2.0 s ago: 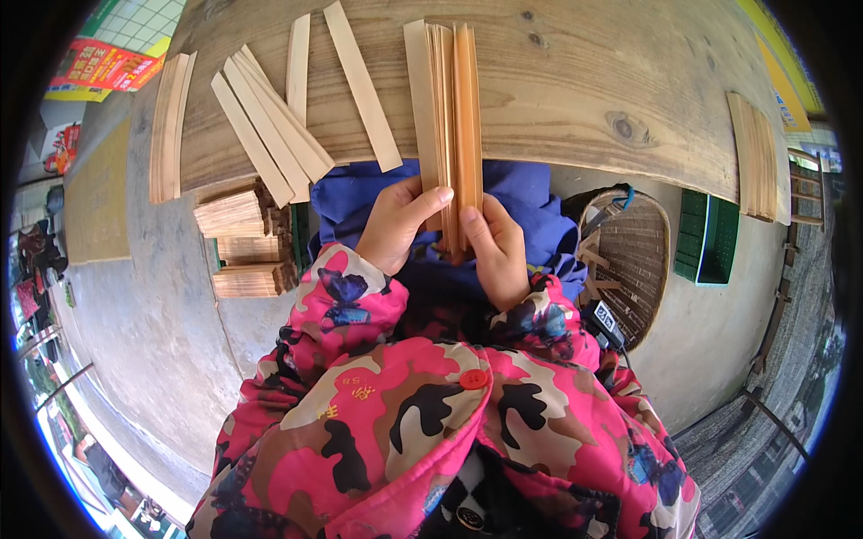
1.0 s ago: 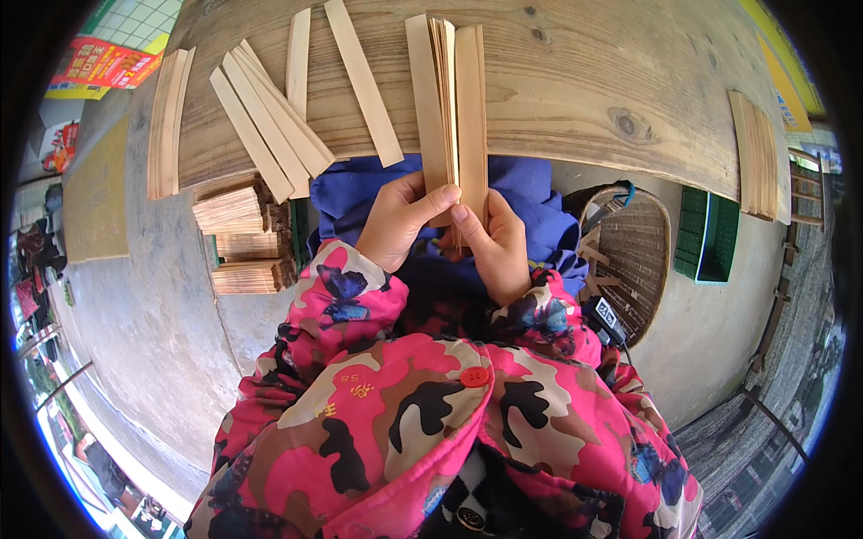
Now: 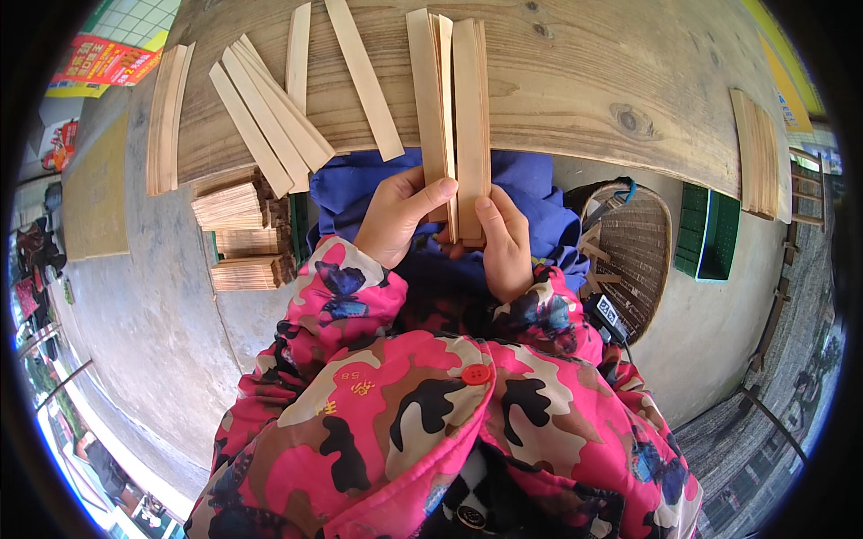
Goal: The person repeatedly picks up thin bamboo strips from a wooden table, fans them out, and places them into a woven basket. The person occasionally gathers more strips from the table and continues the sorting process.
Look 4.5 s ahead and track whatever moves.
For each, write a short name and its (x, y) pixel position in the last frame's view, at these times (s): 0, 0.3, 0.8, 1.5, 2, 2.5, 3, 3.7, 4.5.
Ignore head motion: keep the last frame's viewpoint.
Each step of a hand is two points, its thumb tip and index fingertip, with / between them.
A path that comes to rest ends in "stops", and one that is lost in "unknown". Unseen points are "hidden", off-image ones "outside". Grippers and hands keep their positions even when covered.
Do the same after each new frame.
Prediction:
thick bundle of bamboo strips: (452, 121) (451, 120) (449, 120) (452, 128) (455, 126) (457, 123) (466, 98) (454, 124) (492, 119)
left hand: (451, 177)/(460, 183) (460, 182)/(464, 184) (457, 186)/(457, 187) (443, 184)/(453, 184) (437, 171)/(447, 164) (408, 161)/(447, 162) (417, 125)/(406, 101) (423, 69)/(420, 76) (431, 174)/(464, 184)
right hand: (483, 193)/(458, 191) (472, 200)/(457, 191) (467, 206)/(458, 191) (482, 193)/(458, 195) (475, 197)/(460, 198) (485, 195)/(466, 192) (513, 204)/(502, 243) (509, 208)/(495, 246) (500, 202)/(491, 195)

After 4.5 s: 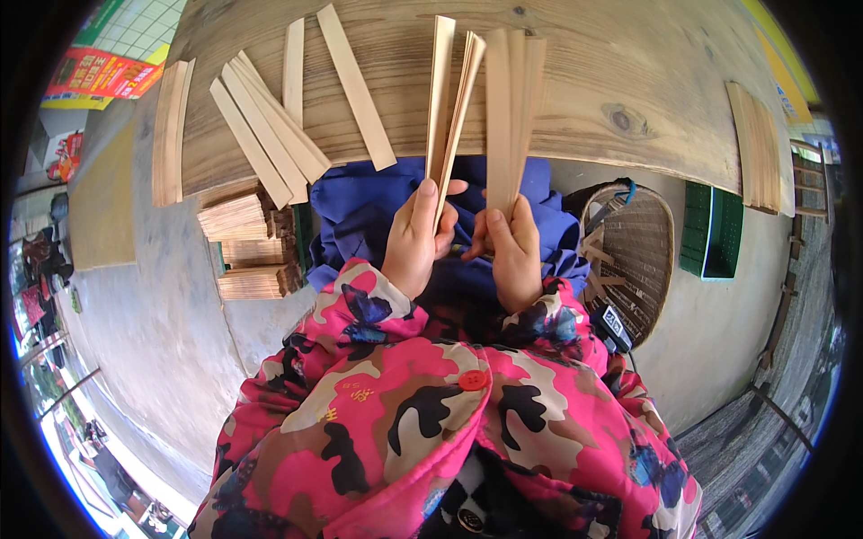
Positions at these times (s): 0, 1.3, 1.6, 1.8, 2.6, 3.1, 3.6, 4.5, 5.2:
thick bundle of bamboo strips: (485, 124) (469, 141) (470, 140) (471, 141) (472, 141) (471, 142) (470, 141) (489, 136) (501, 130)
left hand: (426, 181)/(460, 190) (447, 186)/(463, 197) (461, 194)/(465, 195) (460, 195)/(468, 194) (457, 196)/(470, 194) (461, 198)/(467, 199) (461, 200)/(467, 200) (484, 216)/(468, 175) (480, 219)/(491, 191)
right hand: (497, 206)/(487, 199) (475, 213)/(472, 212) (473, 213)/(472, 210) (482, 208)/(472, 209) (497, 203)/(476, 203) (475, 212)/(471, 211) (478, 212)/(470, 213) (486, 211)/(473, 210) (501, 202)/(477, 204)

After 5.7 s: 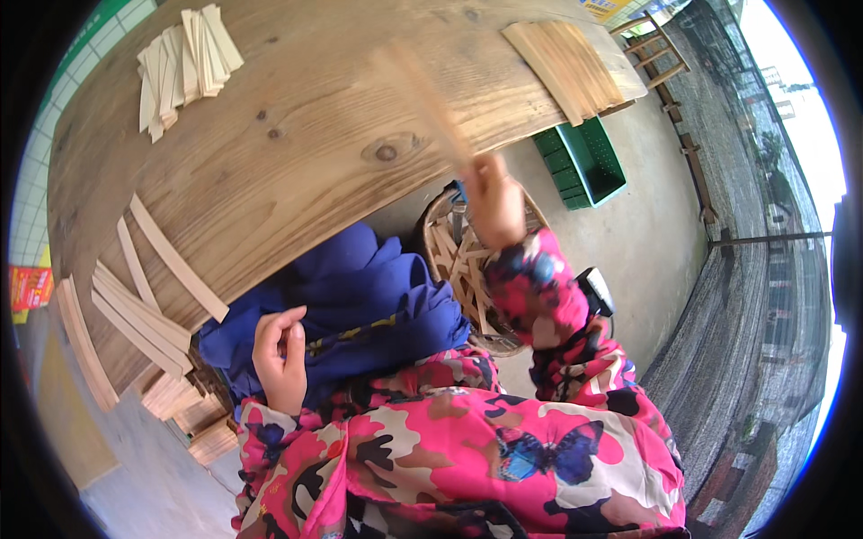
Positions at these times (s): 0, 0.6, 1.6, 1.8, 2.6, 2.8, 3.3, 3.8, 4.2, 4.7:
thick bundle of bamboo strips: (434, 110) (562, 52) (549, 51) (628, 58) (621, 79) (610, 81) stops
small bunch of bamboo strips: (139, 322) (139, 322) (139, 322) (139, 322) (139, 322) (139, 322) (139, 311) (192, 268) (200, 260) (197, 271)
single long bamboo strip: (175, 261) (175, 261) (175, 261) (175, 261) (175, 261) (175, 261) (180, 239) (229, 238) (250, 213) (279, 182)
single pale bamboo strip: (135, 263) (135, 263) (135, 263) (135, 263) (135, 263) (135, 263) (135, 263) (203, 228) (193, 226) hidden
left hand: (298, 326)/(302, 314) (281, 338)/(283, 328) (284, 335)/(289, 326) (273, 343)/(277, 335) (237, 353)/(238, 342) (192, 369)/(201, 355) (181, 323)/(206, 320) (274, 316)/(289, 330) (272, 295)/(283, 290) (232, 306)/(245, 305)
right hand: (464, 172)/(476, 170) (563, 87)/(586, 86) (556, 82)/(567, 75) (603, 68)/(620, 67) (601, 86)/(622, 86) (614, 96)/(599, 92) (246, 272)/(256, 298) (296, 284)/(308, 309) (294, 298)/(302, 300) (345, 248)/(342, 251)

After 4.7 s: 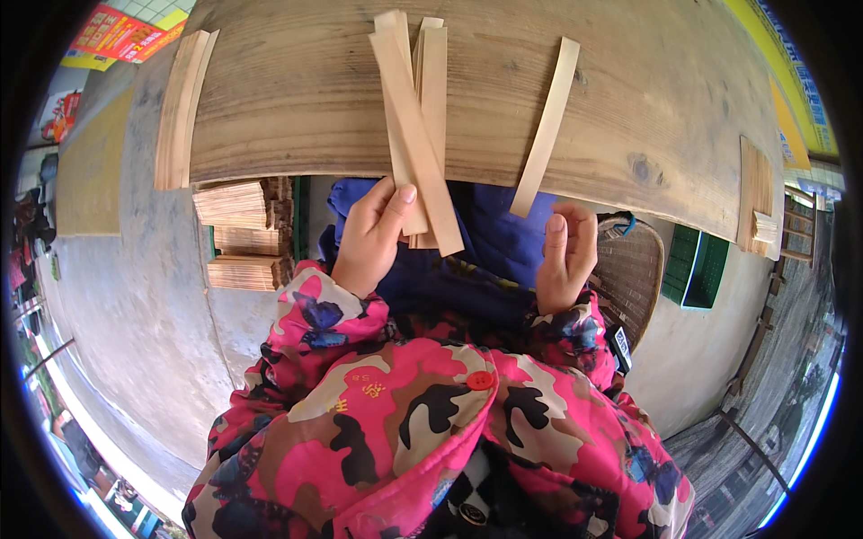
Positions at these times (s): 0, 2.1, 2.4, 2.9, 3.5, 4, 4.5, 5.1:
small bunch of bamboo strips: (417, 135) (413, 125) (423, 125) (471, 122) stops
left hand: (412, 188)/(416, 195) (382, 182)/(397, 202) (393, 175)/(412, 193) (403, 146)/(383, 150) (462, 219)/(455, 248) (414, 111)/(402, 89) (464, 46)/(411, 12) (550, 154)/(537, 121)
right hand: (556, 217)/(546, 215) (494, 192)/(516, 217) (438, 249)/(461, 273) (462, 244)/(482, 269) (490, 129)/(477, 138) (610, 307)/(611, 307) (517, 198)/(515, 214) (544, 211)/(534, 192)

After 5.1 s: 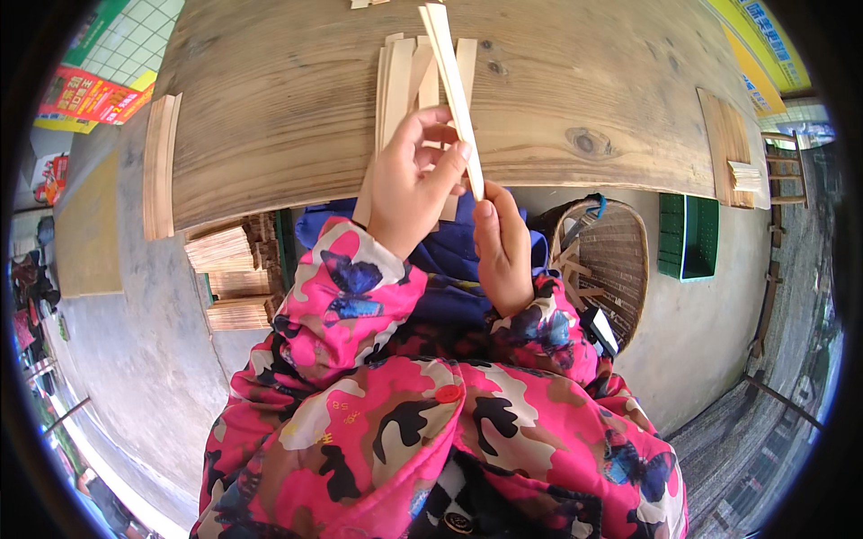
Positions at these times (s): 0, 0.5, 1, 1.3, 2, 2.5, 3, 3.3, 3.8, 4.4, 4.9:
small bunch of bamboo strips: (396, 101) (396, 101) (396, 101) (396, 101) (396, 101) (375, 125) (332, 137) stops
single long bamboo strip: (464, 88) (464, 88) (459, 112) (458, 113) (476, 131) hidden hidden hidden hidden hidden hidden
left hand: (466, 145)/(453, 119) (470, 197)/(468, 155) (453, 186)/(447, 139) (455, 172)/(452, 126) (463, 192)/(454, 172) (371, 149)/(366, 108) (442, 198)/(430, 180) (431, 200)/(441, 186) (431, 200)/(440, 188) (428, 201)/(440, 189) (439, 198)/(445, 190)
right hand: (480, 201)/(471, 186) (529, 209)/(490, 214) (480, 188)/(456, 203) (458, 197)/(447, 211) (453, 215)/(452, 211) (436, 197)/(436, 211) (440, 230)/(461, 237) (436, 232)/(455, 238) (440, 227)/(448, 230) (462, 218)/(456, 209) (467, 211)/(448, 210)

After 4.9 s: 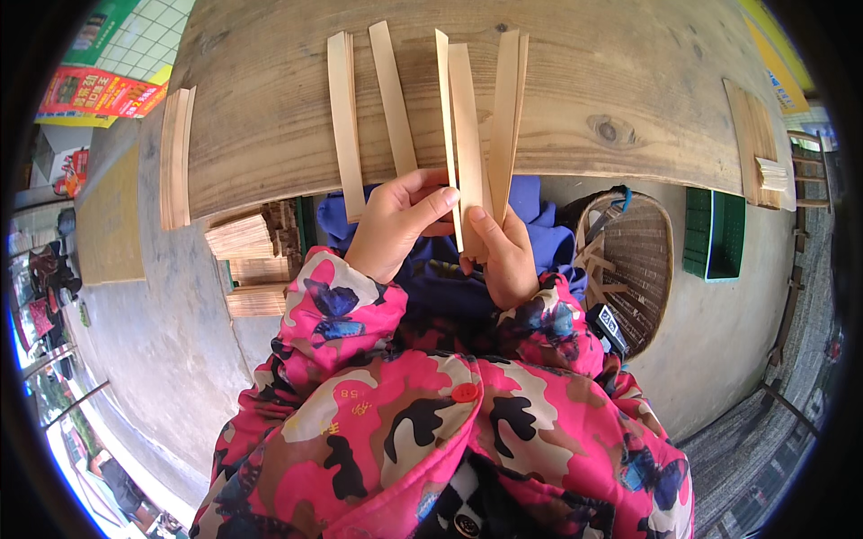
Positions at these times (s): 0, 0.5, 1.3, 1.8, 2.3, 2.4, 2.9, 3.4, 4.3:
small bunch of bamboo strips: (345, 125) (345, 125) (345, 125) (345, 125) (350, 115) (349, 116) (455, 144) (480, 148) (508, 111)
left hand: (451, 187)/(459, 178) (461, 202)/(453, 199) (418, 193)/(411, 201) (393, 250)/(395, 213) (330, 165)/(369, 172) (333, 167)/(366, 172) (433, 207)/(462, 215) (458, 219)/(480, 236) (491, 223)/(493, 226)
right hand: (481, 201)/(463, 199) (481, 209)/(457, 205) (433, 191)/(441, 197) (459, 189)/(457, 180) (460, 179)/(454, 182) (461, 179)/(455, 180) (480, 196)/(481, 197) (473, 199)/(477, 204) (497, 180)/(491, 182)

